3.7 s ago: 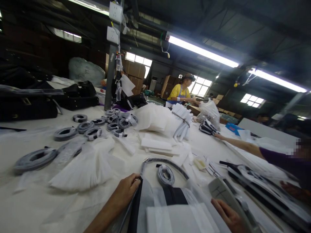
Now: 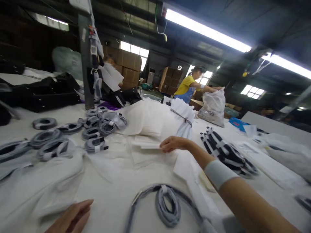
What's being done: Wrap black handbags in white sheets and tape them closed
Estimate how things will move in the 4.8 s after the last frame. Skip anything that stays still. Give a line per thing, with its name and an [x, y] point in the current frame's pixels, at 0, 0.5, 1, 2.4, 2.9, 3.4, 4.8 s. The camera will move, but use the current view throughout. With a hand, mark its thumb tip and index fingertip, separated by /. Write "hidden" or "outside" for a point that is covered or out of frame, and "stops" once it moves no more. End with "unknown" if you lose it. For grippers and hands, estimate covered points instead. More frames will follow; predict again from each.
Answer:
folded white foam sheet: [148, 142] [147, 151] [160, 149] stops
bunch of brown hang tags: hidden hidden [223, 58] [201, 98] [202, 110] [114, 158] [109, 173]
right hand: [164, 152]/[162, 150] [159, 162]/[161, 158] [195, 110]/[191, 115] unknown

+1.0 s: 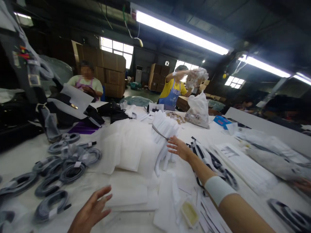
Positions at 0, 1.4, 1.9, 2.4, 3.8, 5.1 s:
bunch of brown hang tags: [196, 78] [177, 120] [171, 157] outside outside [96, 206]

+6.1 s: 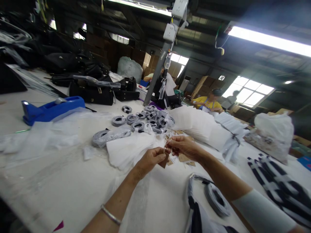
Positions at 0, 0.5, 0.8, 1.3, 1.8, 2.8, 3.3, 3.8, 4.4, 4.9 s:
single brown hang tag: [164, 159] [160, 159] [173, 172] [184, 190] [208, 213] [205, 205] [197, 186] [188, 192] [186, 182] [181, 174]
left hand: [167, 154]/[168, 153] [166, 154]/[165, 157] [178, 170]/[175, 174] [178, 192]/[186, 192] [185, 187]/[187, 183] [189, 184]/[187, 188] [193, 180]/[190, 184] [190, 175]/[189, 179] [190, 178]/[186, 177] [179, 165]/[177, 172]
right hand: [167, 141]/[167, 148] [186, 148]/[186, 151] [207, 154]/[200, 158] [225, 192]/[226, 197] [196, 196]/[195, 197] [210, 215]/[199, 200] [203, 190]/[200, 189] [188, 186]/[195, 194] [192, 177]/[193, 180] [193, 183]/[190, 178]

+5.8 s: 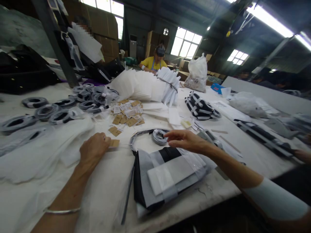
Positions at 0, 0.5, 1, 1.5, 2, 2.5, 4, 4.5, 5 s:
black handbag wrapped in white sheet: [170, 173] [171, 172] [162, 171] [162, 164] [162, 167] [167, 172] stops
coiled wrapped strap: [160, 137] [160, 137] [160, 137] [160, 137] [159, 138] [155, 145] hidden [147, 144] [153, 143]
single brown hang tag: [114, 144] [120, 149] stops
brown cardboard strip: [229, 144] [229, 144] [229, 144] [229, 144] [229, 144] [229, 144] [226, 139] [220, 119] [168, 120]
left hand: [106, 139]/[107, 142] [166, 183]/[169, 156] [154, 197]/[163, 174] [132, 180]/[125, 164] [140, 137]/[140, 126] [145, 134]/[146, 135] unknown
right hand: [168, 145]/[163, 139] [189, 163]/[185, 150] [183, 174]/[179, 157] [235, 200]/[222, 196] [169, 136]/[165, 135] [155, 137]/[153, 135] [226, 139]/[229, 137] [219, 121]/[217, 123] [164, 125]/[164, 125]

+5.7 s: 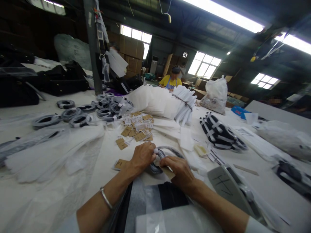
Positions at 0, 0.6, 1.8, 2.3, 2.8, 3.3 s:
black handbag wrapped in white sheet: [170, 212] [170, 212] [166, 211] [163, 212] [163, 213] [166, 212]
brown cardboard strip: [168, 171] [166, 169] [163, 163] [161, 166] [153, 147] [160, 150]
left hand: [153, 153]/[154, 150] [154, 152]/[155, 150] [155, 147]/[155, 158] [158, 152]/[153, 155] [154, 149]/[152, 153] [157, 149]/[157, 153]
right hand: [163, 166]/[161, 168] [164, 161]/[164, 166] [162, 157]/[155, 151] [160, 158]/[153, 157] [158, 157]/[152, 154] [162, 156]/[164, 157]

